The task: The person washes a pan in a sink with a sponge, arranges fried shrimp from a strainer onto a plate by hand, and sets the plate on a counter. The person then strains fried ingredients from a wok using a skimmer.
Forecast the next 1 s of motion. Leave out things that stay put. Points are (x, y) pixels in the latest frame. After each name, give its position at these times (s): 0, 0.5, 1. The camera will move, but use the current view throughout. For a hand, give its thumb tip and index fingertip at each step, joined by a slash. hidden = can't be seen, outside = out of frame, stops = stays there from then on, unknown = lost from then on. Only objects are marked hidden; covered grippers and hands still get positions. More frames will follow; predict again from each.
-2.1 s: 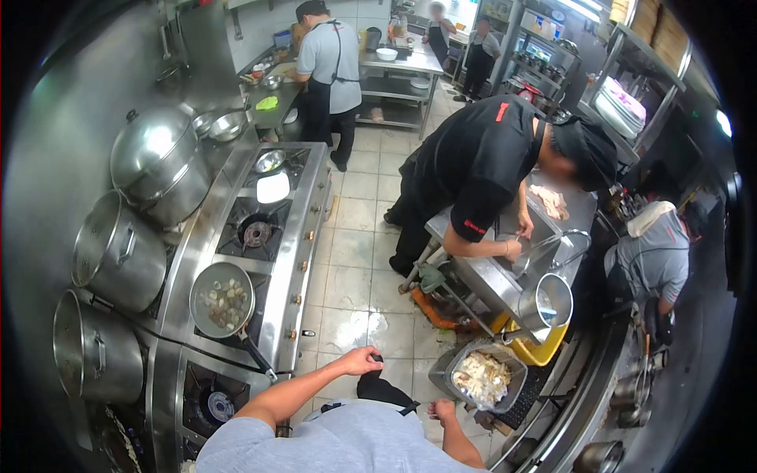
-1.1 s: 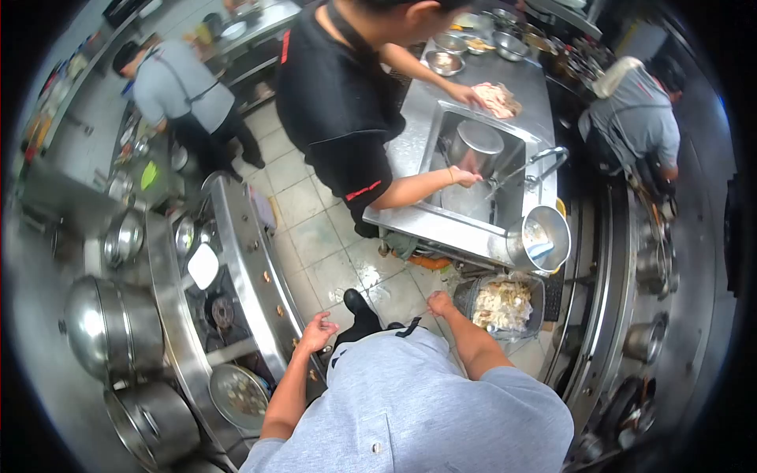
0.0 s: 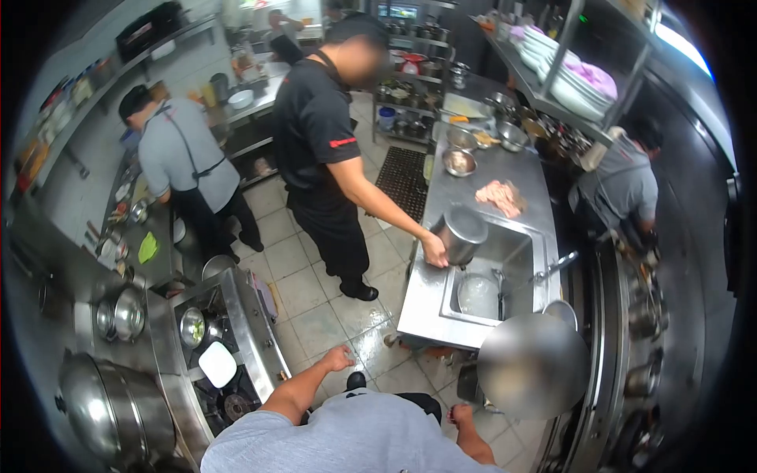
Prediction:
left hand: (356, 362)/(350, 352) (349, 398)/(343, 397) (411, 464)/(401, 465)
right hand: (455, 407)/(450, 407) (439, 365)/(437, 369) (452, 398)/(452, 400)

